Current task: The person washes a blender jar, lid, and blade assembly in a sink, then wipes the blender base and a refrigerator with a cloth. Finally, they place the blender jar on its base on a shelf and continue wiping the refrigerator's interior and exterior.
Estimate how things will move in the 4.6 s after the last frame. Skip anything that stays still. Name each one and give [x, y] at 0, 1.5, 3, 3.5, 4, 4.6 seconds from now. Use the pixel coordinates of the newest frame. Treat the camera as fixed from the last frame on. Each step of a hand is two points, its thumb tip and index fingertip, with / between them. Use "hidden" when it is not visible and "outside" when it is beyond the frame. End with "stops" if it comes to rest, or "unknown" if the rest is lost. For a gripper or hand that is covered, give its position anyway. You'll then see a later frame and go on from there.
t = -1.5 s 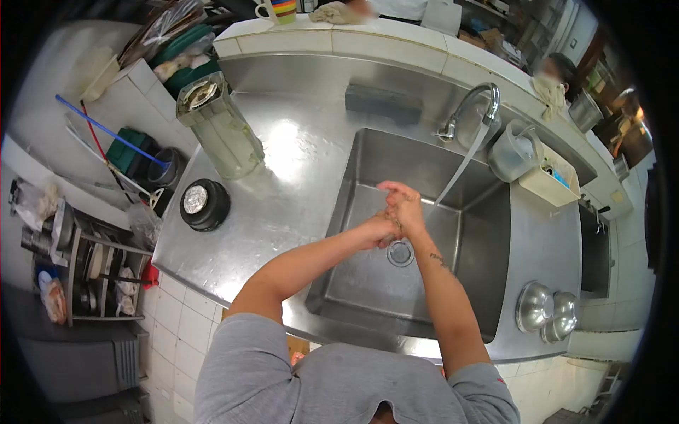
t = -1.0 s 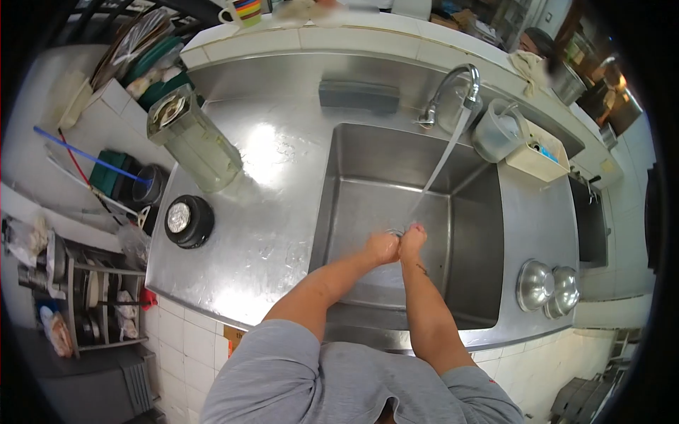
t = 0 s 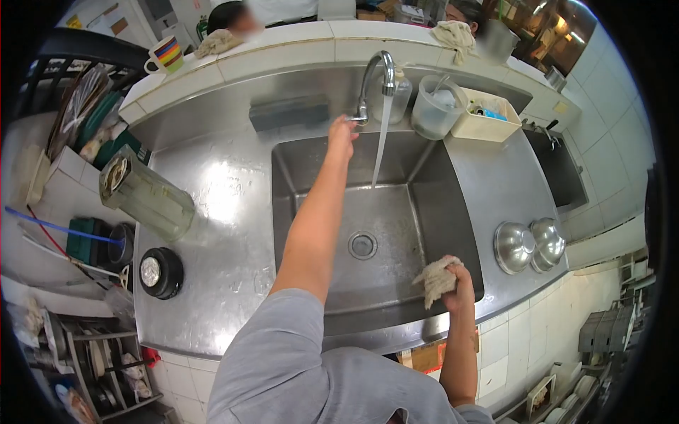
beige cloth: [437, 279] [156, 395] [138, 226] [138, 224] [114, 274] [156, 345]
clear blender jar: [146, 195] [146, 195] [130, 222] [149, 264] [105, 261] [134, 278]
black blender lid with foil cap: [160, 272] [160, 272] [160, 275] [145, 263] [131, 256] [114, 250]
left hand: [349, 120]/[348, 113] [124, 399]/[125, 383] [159, 300]/[146, 267] [117, 259]/[132, 249] [102, 251]/[113, 246] [107, 285]/[93, 248]
right hand: [450, 267]/[447, 258] [127, 376]/[125, 375] [118, 195]/[129, 190] [145, 241]/[145, 236] [118, 292]/[115, 285] [146, 319]/[157, 320]

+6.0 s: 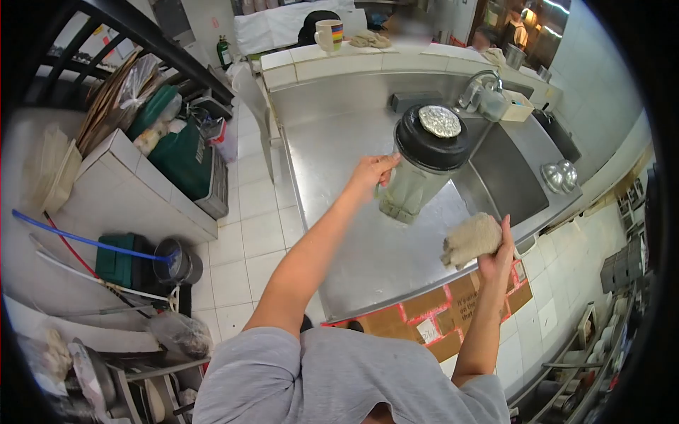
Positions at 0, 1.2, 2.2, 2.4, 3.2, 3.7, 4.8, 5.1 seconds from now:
beige cloth: [471, 240] [235, 148] [253, 68] [258, 60] [257, 48] [269, 37] [353, 31] [379, 28]
clear blender jar: [414, 182] [175, 119] [214, 48] [225, 43] [252, 31] [272, 21] [352, 3] [375, 4]
black blender lid with foil cap: [434, 135] [170, 92] [211, 33] [222, 28] [252, 17] [274, 7] outside outside
left hand: [396, 155]/[389, 172] [165, 118]/[161, 126] [207, 46]/[206, 50] [218, 40]/[217, 42] [248, 27]/[247, 29] [271, 18]/[268, 20] [352, 2]/[350, 3] [374, 2]/[373, 3]
right hand: [505, 216]/[489, 214] [244, 132]/[245, 135] [264, 56]/[263, 59] [267, 49]/[267, 53] [261, 44]/[264, 45] [272, 36]/[274, 37] [363, 26]/[360, 29] [387, 26]/[383, 27]

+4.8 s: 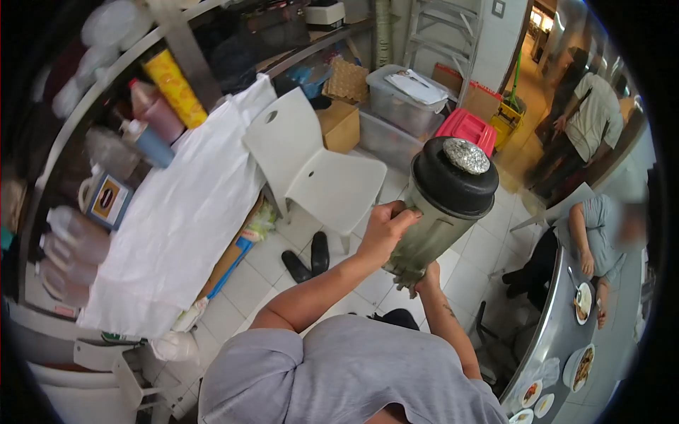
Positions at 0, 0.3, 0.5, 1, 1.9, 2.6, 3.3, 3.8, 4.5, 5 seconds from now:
beige cloth: [412, 284] [450, 207] [470, 174] [456, 105] [430, 74] [414, 65] [412, 61] [396, 64] [386, 77] [362, 153]
clear blender jar: [426, 235] [440, 129] [428, 83] [390, 17] outside outside outside outside outside hidden
black blender lid with foil cap: [456, 174] [446, 78] [431, 44] outside outside outside outside outside outside hidden
white blender base: [325, 14] [325, 14] [325, 14] [325, 14] [325, 14] [329, 9] [336, 0] [337, 0] [342, 2] hidden
left hand: [414, 214]/[404, 226] [426, 111]/[424, 120] [420, 71]/[417, 79] [382, 9]/[380, 15] outside [336, 13]/[312, 12] [338, 3]/[317, 6] [346, 9]/[328, 10] [358, 139]/[356, 142] [369, 211]/[370, 215]
right hand: [428, 248]/[414, 249] [465, 187]/[455, 194] [475, 157]/[470, 163] [457, 97]/[454, 100] [432, 70]/[431, 73] [413, 61]/[412, 63] [410, 58]/[409, 60] [391, 61]/[388, 63] [393, 74]/[383, 70] [355, 145]/[342, 149]

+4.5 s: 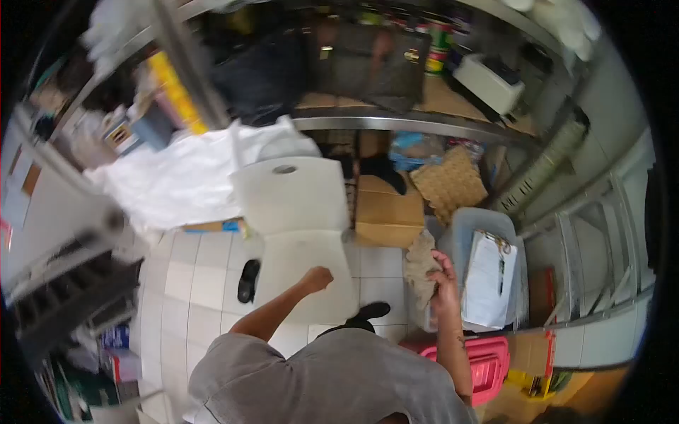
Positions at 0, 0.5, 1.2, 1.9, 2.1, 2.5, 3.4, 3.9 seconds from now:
beige cloth: [420, 269] [241, 323] [130, 310] [84, 372] [88, 385] [86, 404] outside hidden
left hand: [333, 280]/[331, 279] [238, 343]/[241, 344] [146, 376]/[149, 377] [87, 383]/[89, 375] [84, 389]/[81, 382] [83, 410]/[82, 405] outside unknown
right hand: [431, 277]/[433, 254] [240, 312]/[235, 298] [117, 309]/[115, 307] [78, 369]/[75, 372] [74, 380]/[73, 384] [75, 386]/[76, 388] [108, 423]/[108, 422] outside

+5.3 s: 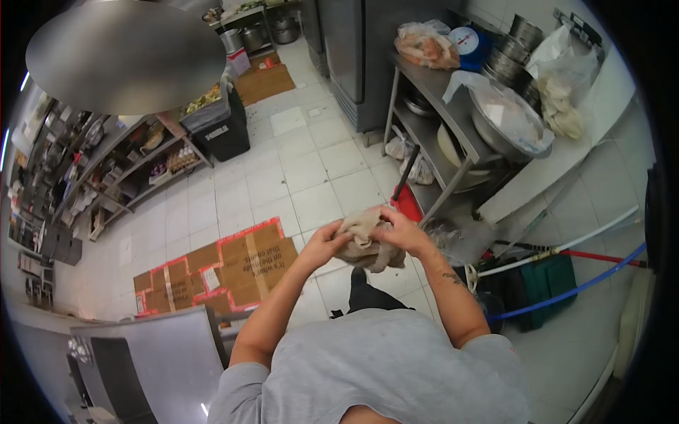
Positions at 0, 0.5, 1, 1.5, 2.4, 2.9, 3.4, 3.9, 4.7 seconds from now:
beige cloth: [369, 240] [321, 138] [335, 136] [426, 78] [435, 82] stops
white plastic bag with blue print: [552, 53] [552, 53] [552, 53] [552, 53] [548, 50] [517, 37] [389, 103] [366, 133] [376, 154]
left hand: [353, 235]/[354, 231] [311, 102]/[310, 99] [334, 91]/[329, 90] [423, 44]/[422, 40] [397, 97]/[395, 98] [415, 80]/[411, 85] [410, 106]/[413, 107] [379, 132]/[380, 129] [394, 137]/[392, 134]
right hand: [370, 229]/[367, 222] [340, 105]/[333, 105] [351, 107]/[346, 115] [431, 54]/[437, 53] [537, 69]/[540, 67] [515, 47]/[516, 44] [360, 117]/[364, 117] [364, 156]/[357, 154] [368, 185]/[365, 188]

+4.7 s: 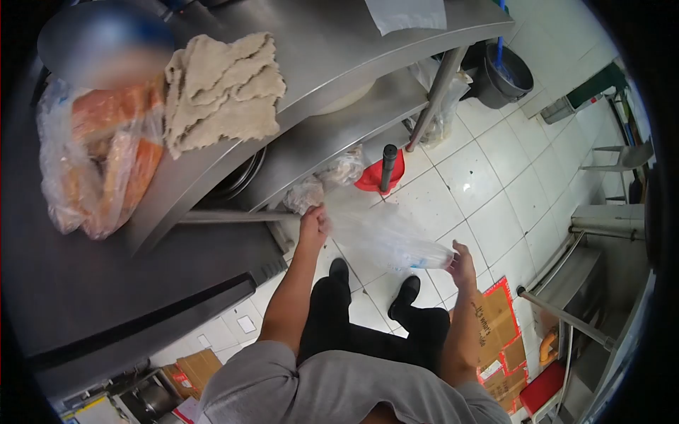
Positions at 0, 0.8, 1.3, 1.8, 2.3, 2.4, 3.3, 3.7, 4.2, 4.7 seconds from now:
white plastic bag with blue print: [382, 238] [406, 225] [407, 274] [513, 325] [510, 204] [250, 56] outside [255, 13] stops
clear bag of brownish food: [342, 166] [345, 167] [375, 262] outside outside [246, 408] outside outside stops
clear bag of pale food pieces: [303, 195] [303, 195] [303, 195] [303, 195] [303, 195] [303, 195] [303, 195] [303, 195] [304, 190] [387, 240]
left hand: [324, 206]/[318, 211] [323, 151]/[321, 152] [347, 241]/[339, 228] [523, 395]/[518, 402] unknown
right hand: [454, 241]/[448, 245] [433, 230]/[431, 231] [443, 269]/[427, 282] [597, 196]/[564, 204] unknown

